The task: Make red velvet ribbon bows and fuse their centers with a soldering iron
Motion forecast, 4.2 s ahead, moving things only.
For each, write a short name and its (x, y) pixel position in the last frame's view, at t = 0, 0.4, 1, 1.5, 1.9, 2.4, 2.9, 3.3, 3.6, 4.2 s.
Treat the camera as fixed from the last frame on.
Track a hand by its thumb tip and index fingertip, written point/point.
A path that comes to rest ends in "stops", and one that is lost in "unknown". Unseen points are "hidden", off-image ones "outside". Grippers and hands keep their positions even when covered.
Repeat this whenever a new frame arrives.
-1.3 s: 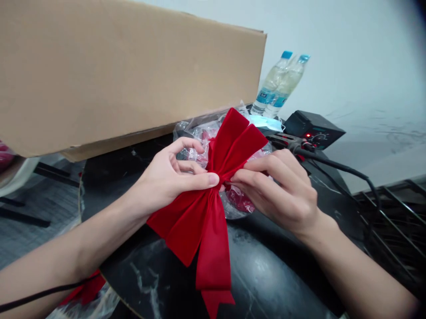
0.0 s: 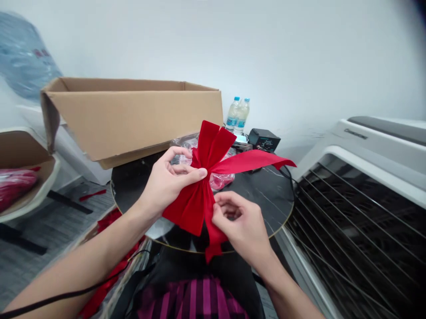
red velvet bow with long tails: (207, 175) (210, 160) (217, 150) (215, 153) (213, 154) (211, 154) (209, 156) (209, 159) stops
black soldering iron: (256, 153) (256, 153) (256, 153) (256, 153) (257, 153) (275, 155) (260, 158) (243, 162) (241, 163) (239, 163)
left hand: (207, 172)/(190, 158) (213, 158)/(198, 148) (218, 148)/(215, 147) (215, 151)/(215, 150) (214, 152)/(212, 153) (210, 154)/(211, 153) (209, 156)/(210, 154) (208, 159)/(211, 157) stops
right hand: (213, 208)/(211, 202) (243, 254)/(236, 239) (217, 149)/(220, 161) (218, 156)/(226, 169) (248, 150)/(253, 154) (266, 150)/(270, 149) unknown

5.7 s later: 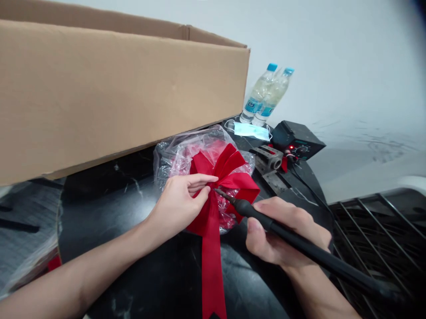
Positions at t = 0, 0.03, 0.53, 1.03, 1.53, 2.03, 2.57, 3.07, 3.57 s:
red velvet bow with long tails: (214, 186) (214, 186) (213, 186) (215, 182) (215, 183) (215, 185) (234, 198) (235, 207) (227, 188)
black soldering iron: (268, 222) (267, 221) (265, 221) (339, 198) (337, 181) (295, 169) (297, 169) (292, 169) (289, 167)
left hand: (214, 188)/(220, 179) (214, 189)/(220, 179) (213, 189)/(219, 179) (213, 184)/(217, 176) (215, 183)/(215, 173) (216, 185)/(216, 173) (228, 201)/(214, 184) (231, 207)/(216, 192) (226, 190)/(220, 168)
right hand: (251, 214)/(253, 211) (251, 214)/(253, 211) (247, 213)/(249, 208) (339, 196)/(333, 193) (335, 176)/(340, 181) (290, 167)/(293, 165) (281, 168)/(289, 166) (279, 166)/(287, 165) (278, 185)/(280, 198)

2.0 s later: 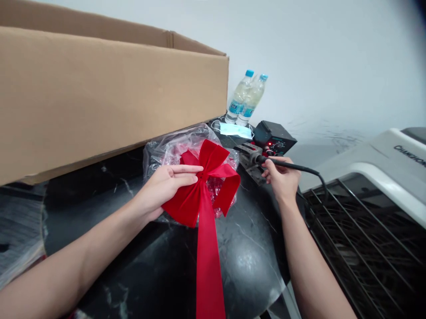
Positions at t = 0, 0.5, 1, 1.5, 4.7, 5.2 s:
red velvet bow with long tails: (202, 178) (217, 185) (217, 191) (212, 178) hidden hidden
long open cardboard box: (114, 90) (114, 90) (114, 90) (114, 90) outside (15, 103)
left hand: (203, 177)/(203, 167) (212, 188)/(199, 175) (213, 191)/(200, 180) (210, 179)/(205, 162) unknown
right hand: (266, 160)/(270, 158) (260, 161)/(266, 160) (257, 160)/(265, 159) (256, 175)/(260, 187) unknown

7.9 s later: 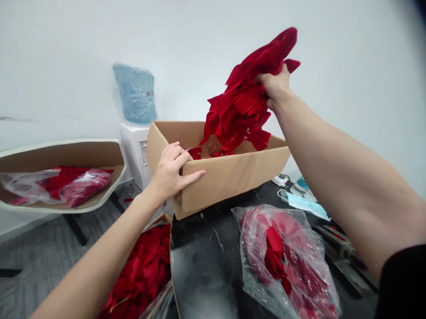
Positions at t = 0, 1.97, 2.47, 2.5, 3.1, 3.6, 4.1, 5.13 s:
long open cardboard box: (216, 170) (223, 163) (231, 177) stops
bunch of red velvet bows: (243, 99) hidden (266, 67) (269, 64) (218, 245) (218, 246) (226, 262) (220, 260)
left hand: (203, 171)/(190, 168) (168, 157)/(159, 148) (156, 151)/(131, 134) (153, 146)/(128, 129) (172, 198)/(198, 198) (182, 216)/(190, 201) (203, 228)/(190, 197) (208, 231)/(208, 209)

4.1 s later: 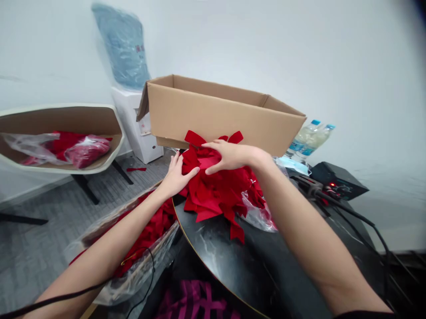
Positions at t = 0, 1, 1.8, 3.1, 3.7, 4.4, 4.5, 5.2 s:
bunch of red velvet bows: (214, 182) (202, 169) stops
small red velvet ribbon piece: hidden (232, 106) (210, 153) (86, 131) hidden hidden hidden hidden
red velvet bow with silver tie: hidden hidden hidden (228, 170) (241, 171) (247, 168) (249, 167) (269, 131)
left hand: (198, 166)/(187, 144) (202, 168)/(202, 153) (216, 161)/(214, 160) (104, 128)/(106, 132) (196, 180)/(198, 162) (205, 165)/(209, 159) (220, 166)/(222, 156) (253, 149)/(255, 141)
right hand: (207, 173)/(202, 146) (233, 118)/(231, 124) (220, 170)/(219, 161) (234, 169)/(231, 171) (236, 142)/(237, 147) (263, 108)/(261, 116) (270, 100)/(266, 108) (288, 138)/(283, 133)

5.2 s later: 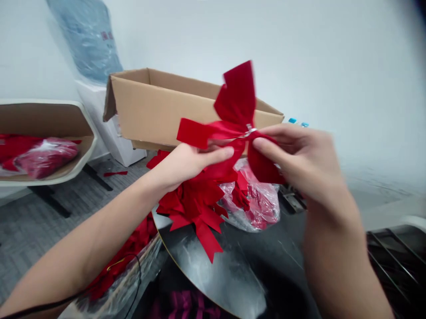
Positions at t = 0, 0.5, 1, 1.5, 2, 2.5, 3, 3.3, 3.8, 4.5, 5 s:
red velvet bow with silver tie: (248, 133) (198, 195) (221, 212) (245, 223) (245, 223) (245, 223) (245, 223) (245, 223) (245, 223) (298, 237) (288, 224)
short red velvet strip: hidden hidden hidden (306, 174) (277, 189) (273, 191) (272, 195) (271, 197) (272, 204) (325, 269) (327, 235)
left hand: (230, 155)/(233, 144) (212, 203)/(210, 200) (227, 218)/(232, 204) (262, 201)/(258, 184) (274, 192)/(275, 185) (272, 192)/(272, 183) (273, 193)/(271, 186) (273, 199)/(271, 188) (269, 209)/(266, 201) (312, 254)/(300, 247) (300, 241)/(302, 235)
right hand: (266, 142)/(261, 136) (252, 217)/(246, 203) (251, 188)/(243, 184) (311, 176)/(315, 172) (278, 197)/(286, 193) (278, 195)/(275, 191) (274, 198)/(272, 198) (272, 198)/(270, 198) (279, 205)/(277, 206) (327, 273)/(328, 277) (329, 235)/(331, 241)

